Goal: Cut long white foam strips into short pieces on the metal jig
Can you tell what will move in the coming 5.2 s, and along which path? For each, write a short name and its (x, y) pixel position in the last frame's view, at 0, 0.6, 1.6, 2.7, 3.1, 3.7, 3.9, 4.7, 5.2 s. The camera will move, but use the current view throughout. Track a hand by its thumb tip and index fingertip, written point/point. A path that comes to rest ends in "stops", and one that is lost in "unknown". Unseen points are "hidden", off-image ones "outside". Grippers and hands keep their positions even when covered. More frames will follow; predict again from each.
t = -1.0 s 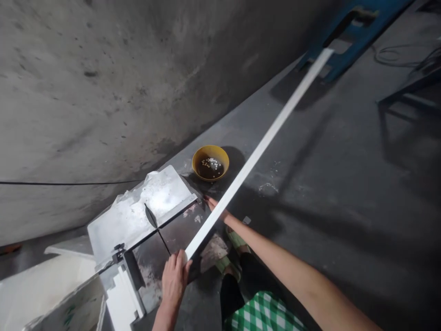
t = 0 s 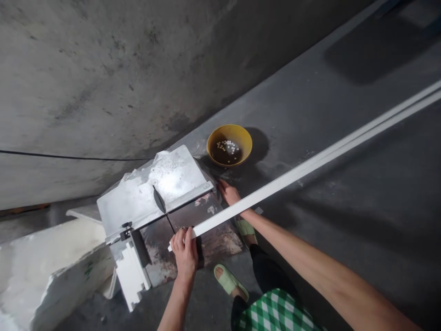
pair of long white foam strips: (303, 169) (266, 182) (263, 186) (253, 175) (253, 175) (256, 166) (257, 156) (249, 181) (253, 178)
metal sliding saw table jig: (167, 219) (167, 219) (167, 219) (167, 219) (167, 219) (161, 214) (156, 207) (155, 224) (155, 224)
left hand: (191, 238)/(191, 227) (168, 236)/(168, 224) (184, 222)/(182, 212) (185, 218)/(183, 207) (185, 219)/(183, 209) (194, 216)/(179, 205) (191, 210)/(177, 199) (182, 267)/(174, 256) (147, 232)/(132, 224)
right hand: (220, 187)/(216, 184) (236, 197)/(233, 193) (196, 219)/(190, 214) (194, 207)/(185, 207) (194, 207)/(185, 207) (192, 201)/(184, 201) (187, 195)/(181, 195) (160, 226)/(156, 224) (156, 229)/(155, 226)

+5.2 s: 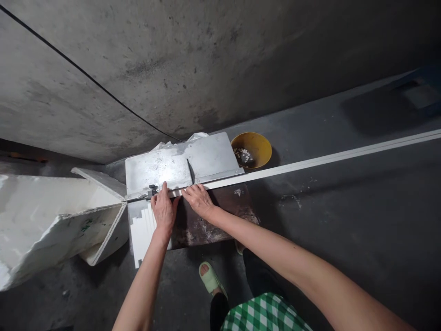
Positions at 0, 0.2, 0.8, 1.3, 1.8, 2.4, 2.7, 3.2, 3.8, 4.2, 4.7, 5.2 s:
pair of long white foam strips: (300, 165) (303, 165) (279, 170) (302, 164) (305, 150) (329, 160) (314, 159) (297, 166) (294, 166) (293, 153) (327, 159) (283, 170)
metal sliding saw table jig: (189, 189) (189, 189) (189, 189) (189, 189) (187, 177) (189, 188) (189, 188) (189, 188) (189, 188) (187, 177) (188, 189) (188, 189)
short white foam piece pair: hidden hidden hidden hidden hidden (186, 193) (195, 220) (202, 230) stops
short white foam piece pair: hidden hidden hidden hidden hidden hidden hidden hidden hidden hidden (188, 198) (187, 212)
left hand: (175, 196)/(165, 184) (177, 194)/(169, 188) (178, 196)/(177, 195) (179, 196)/(174, 192) (183, 183)/(179, 179) (187, 200)/(187, 195) (197, 225)/(200, 217) (171, 213)/(166, 202) (181, 195)/(171, 189) (179, 184)/(169, 177) (188, 207)/(181, 197) (180, 224)/(177, 213)
right hand: (185, 196)/(182, 194) (199, 188)/(193, 185) (250, 170)/(253, 175) (216, 188)/(209, 188) (213, 179)/(206, 178) (220, 189)/(213, 187) (199, 194)/(195, 192) (178, 199)/(174, 196) (217, 189)/(211, 186) (218, 176)/(210, 175) (227, 189)/(218, 187) (181, 196)/(178, 195)

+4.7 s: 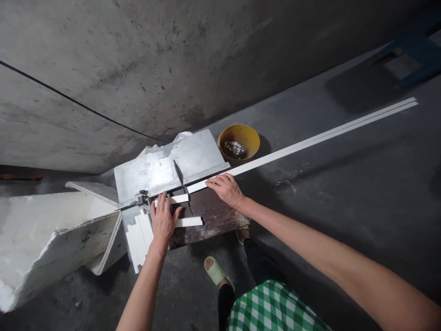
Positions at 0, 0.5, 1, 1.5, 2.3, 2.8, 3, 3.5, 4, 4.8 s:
pair of long white foam strips: (300, 145) (263, 160) (256, 161) (258, 158) (282, 152) (243, 168) (240, 168) (239, 167) (234, 155) (227, 173)
metal sliding saw table jig: (178, 189) (178, 189) (178, 189) (178, 189) (178, 189) (178, 189) (178, 189) (178, 189) (173, 178) (176, 191)
short white foam piece pair: (173, 200) (173, 213) (173, 213) (173, 213) (181, 215) (184, 226) stops
short white foam piece pair: hidden hidden hidden hidden (173, 203) (175, 218) stops
left hand: (178, 207)/(171, 199) (172, 225)/(168, 215) (165, 199)/(155, 189) (167, 194)/(159, 189) (187, 229)/(174, 205) (175, 231)/(164, 215) (160, 213)/(148, 202) (165, 197)/(156, 190) (162, 185)/(155, 179) (165, 223)/(165, 217)
right hand: (213, 185)/(205, 184) (171, 198)/(168, 197) (170, 204)/(166, 198) (205, 182)/(197, 181) (210, 187)/(204, 185) (167, 199)/(166, 197) (169, 201)/(165, 196) (199, 189)/(194, 185) (201, 173)/(194, 172) (177, 196)/(173, 194)

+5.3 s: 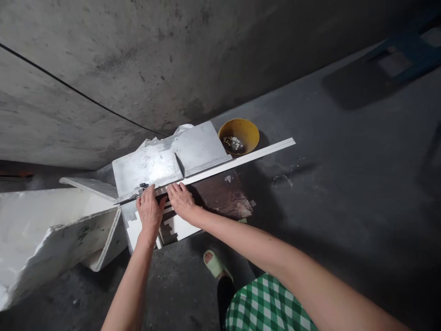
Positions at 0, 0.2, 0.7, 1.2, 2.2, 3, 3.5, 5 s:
pair of long white foam strips: (224, 166) (224, 167) (220, 158) (242, 160) (251, 161) (251, 161) (251, 160) (204, 175)
metal sliding saw table jig: (178, 184) (178, 184) (174, 173) (177, 183) stops
short white foam piece pair: (192, 232) (192, 232) (192, 232) (192, 232) (199, 227) (198, 227) (199, 225) (192, 233)
short white foam piece pair: (185, 225) (185, 225) (185, 225) (185, 225) (185, 225) (193, 217) (194, 217) (186, 225)
short white foam piece pair: (178, 220) (178, 220) (178, 220) (178, 220) (178, 220) (188, 210) (189, 210) (180, 219)
short white foam piece pair: (169, 207) (169, 207) (169, 207) (169, 207) (169, 207) (169, 207) (181, 205) (173, 212)
short white foam piece pair: hidden hidden hidden (171, 187) (174, 197) stops
left hand: (162, 196)/(154, 185) (165, 191)/(159, 183) (164, 182)/(157, 176) (170, 192)/(165, 188) (198, 232)/(196, 222) (201, 228)/(186, 209) (203, 227)/(184, 205) (161, 193)/(148, 181)
right hand: (171, 197)/(168, 192) (175, 194)/(170, 189) (204, 170)/(195, 169) (210, 177)/(201, 176) (218, 180)/(210, 177) (218, 180)/(210, 177) (218, 180)/(210, 177) (172, 192)/(166, 190)

